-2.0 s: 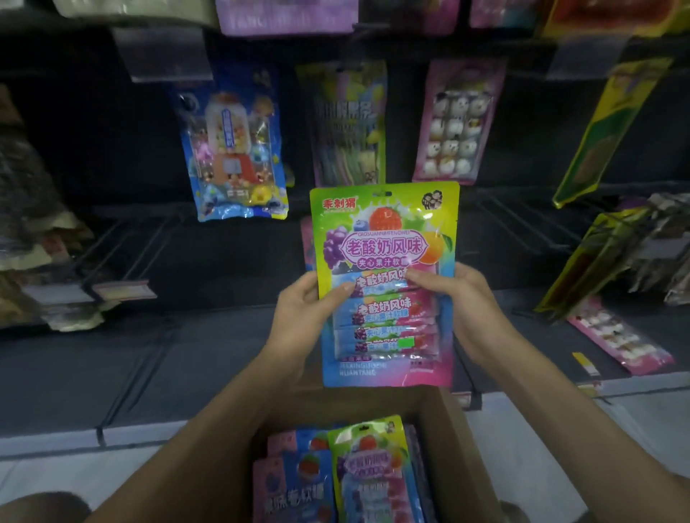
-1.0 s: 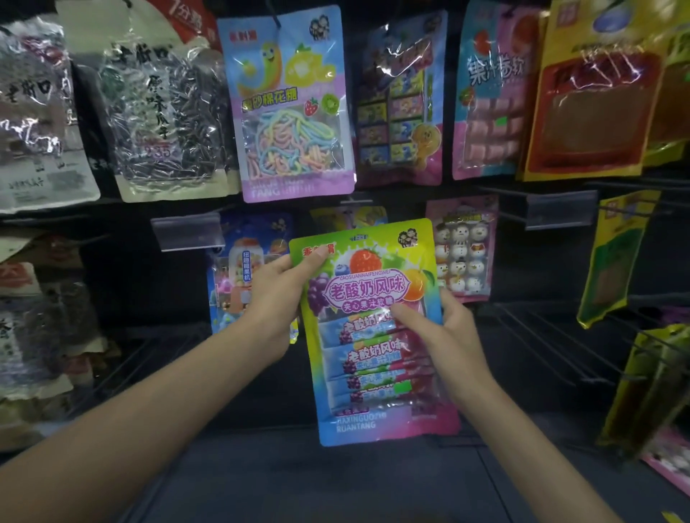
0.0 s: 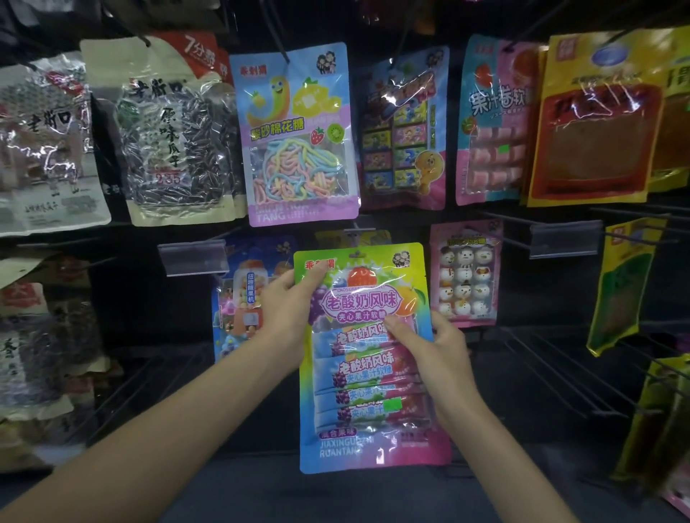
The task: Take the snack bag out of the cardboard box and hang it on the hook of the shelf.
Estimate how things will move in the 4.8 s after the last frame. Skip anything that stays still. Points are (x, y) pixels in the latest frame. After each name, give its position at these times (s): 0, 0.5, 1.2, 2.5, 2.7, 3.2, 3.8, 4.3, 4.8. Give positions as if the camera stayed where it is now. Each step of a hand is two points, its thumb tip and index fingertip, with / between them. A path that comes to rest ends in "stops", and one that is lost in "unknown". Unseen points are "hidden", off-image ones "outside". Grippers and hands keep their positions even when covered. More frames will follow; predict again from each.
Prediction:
green, blue and pink yogurt candy bag: (370, 358) (364, 341) (365, 310) (362, 282) (361, 282) (358, 286) stops
left hand: (330, 265)/(329, 274) (356, 375)/(321, 322) (347, 333)/(311, 301) (340, 303)/(317, 292) (338, 304)/(315, 294) (344, 313)/(312, 302) (355, 355)/(339, 341) outside/(288, 491) outside
right hand: (388, 316)/(393, 320) (391, 349)/(395, 342) (388, 333)/(406, 305) (369, 309)/(402, 284) (370, 310)/(402, 288) (369, 311)/(406, 290) (371, 351)/(394, 308) outside/(385, 449) outside

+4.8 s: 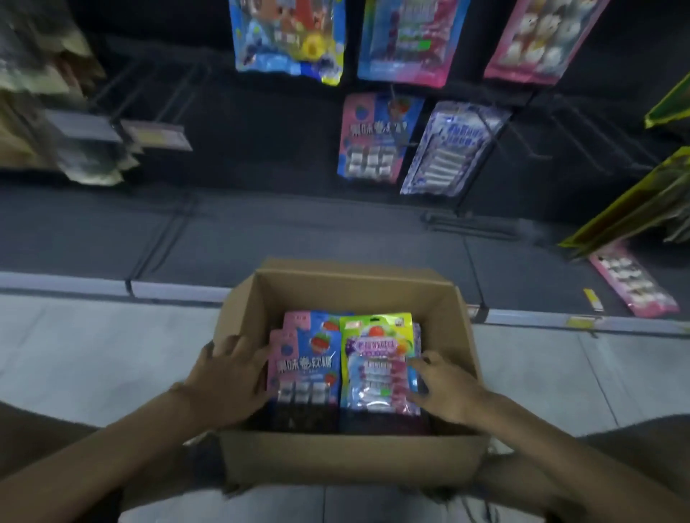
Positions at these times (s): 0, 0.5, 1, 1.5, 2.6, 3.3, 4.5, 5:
green, blue and pink yogurt candy bag: (377, 369) (366, 368) (362, 361) (378, 291) (441, 219) (499, 116) (514, 3) (512, 10)
left hand: (266, 395)/(257, 365) (257, 402)/(257, 369) (260, 393)/(257, 368) (268, 350)/(261, 342) (399, 235)/(398, 232) (438, 135)/(426, 134) outside outside
right hand: (404, 393)/(403, 355) (383, 386)/(408, 375) (371, 384)/(389, 369) (397, 313)/(401, 286) (445, 215)/(440, 204) (497, 93)/(480, 109) outside outside

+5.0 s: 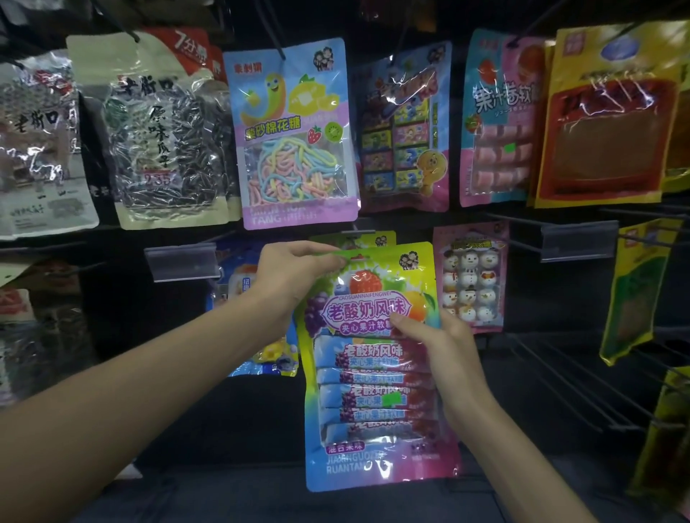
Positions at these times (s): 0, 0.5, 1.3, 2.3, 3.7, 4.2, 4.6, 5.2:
green, blue and pink yogurt candy bag: (376, 367) (374, 365) (362, 369) (359, 357) (358, 295) stops
left hand: (347, 261)/(343, 255) (343, 261)/(340, 255) (356, 309)/(317, 299) (326, 361)/(291, 331) (347, 307)/(314, 296) (334, 292)/(311, 290) (335, 293)/(323, 299) (338, 306)/(317, 295)
right hand: (394, 315)/(393, 315) (390, 314)/(391, 314) (379, 318)/(382, 323) (375, 364)/(415, 310) (366, 301)/(404, 282) (349, 304)/(400, 270) (349, 307)/(397, 272) (362, 306)/(397, 282)

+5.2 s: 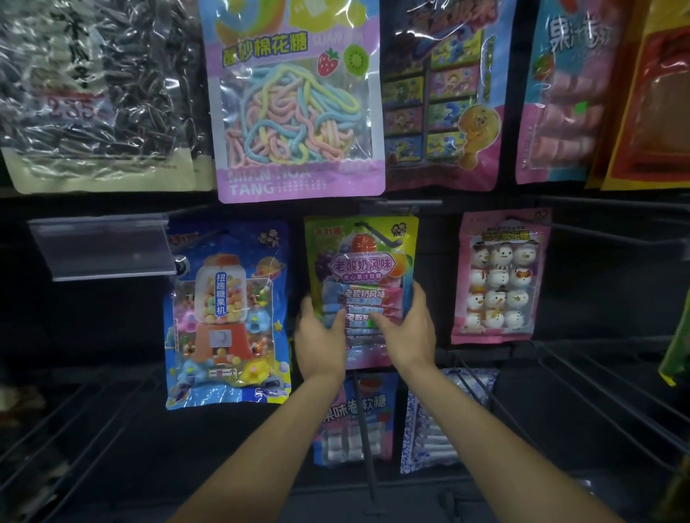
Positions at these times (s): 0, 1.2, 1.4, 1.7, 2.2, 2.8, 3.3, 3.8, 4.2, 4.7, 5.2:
green, blue and pink yogurt candy bag: (361, 291) (360, 290) (360, 291) (362, 297) (367, 373) stops
left hand: (340, 309)/(313, 295) (365, 371)/(366, 312) (362, 373)/(362, 316) (368, 376)/(362, 336) outside/(351, 472) outside outside outside outside unknown
right hand: (370, 310)/(413, 280) (400, 373)/(381, 307) (404, 373)/(380, 310) (412, 376)/(389, 314) outside/(408, 410) outside outside outside outside unknown

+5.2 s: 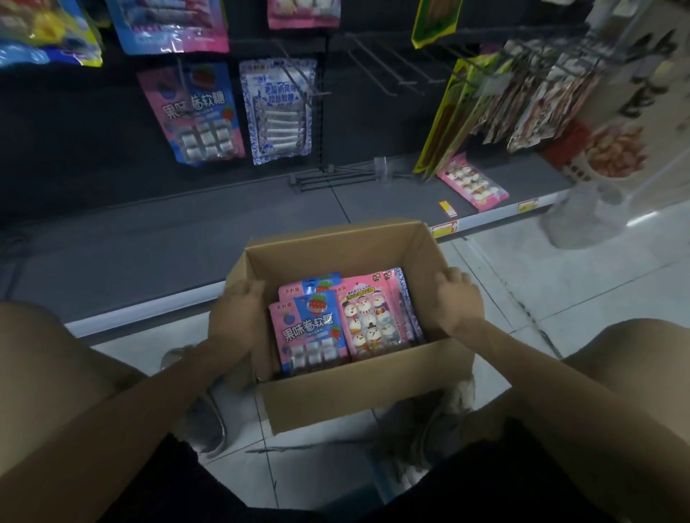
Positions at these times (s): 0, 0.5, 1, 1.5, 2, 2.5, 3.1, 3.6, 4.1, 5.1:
pink snowman marshmallow bag: (370, 318) (371, 325) (364, 311) (377, 223) (369, 152) (364, 51) (378, 11) outside outside outside
left hand: (264, 303)/(260, 304) (276, 346)/(271, 347) (281, 337)/(276, 334) (330, 232)/(320, 226) (339, 114)/(341, 124) outside outside outside outside outside
right hand: (440, 303)/(442, 278) (379, 322)/(393, 305) (359, 314)/(372, 303) (378, 235)/(388, 215) (385, 164)/(385, 141) (386, 3)/(384, 3) outside outside outside outside

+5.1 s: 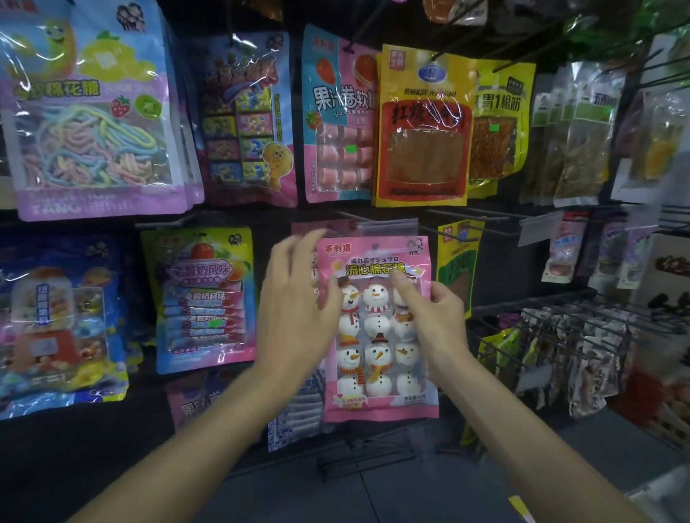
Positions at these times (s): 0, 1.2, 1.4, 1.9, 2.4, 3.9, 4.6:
pink snowman marshmallow bag: (377, 328) (332, 282) (329, 279) (329, 272) (329, 270) (321, 289) hidden
left hand: (336, 275)/(324, 230) (320, 288)/(297, 274) (314, 288)/(295, 274) (308, 288)/(301, 285) (305, 291)/(298, 286) (317, 519)/(299, 449) outside
right hand: (397, 270)/(404, 297) (348, 286)/(364, 259) (344, 288)/(365, 260) (327, 287)/(355, 267) (335, 293)/(358, 268) (336, 506)/(363, 396) outside

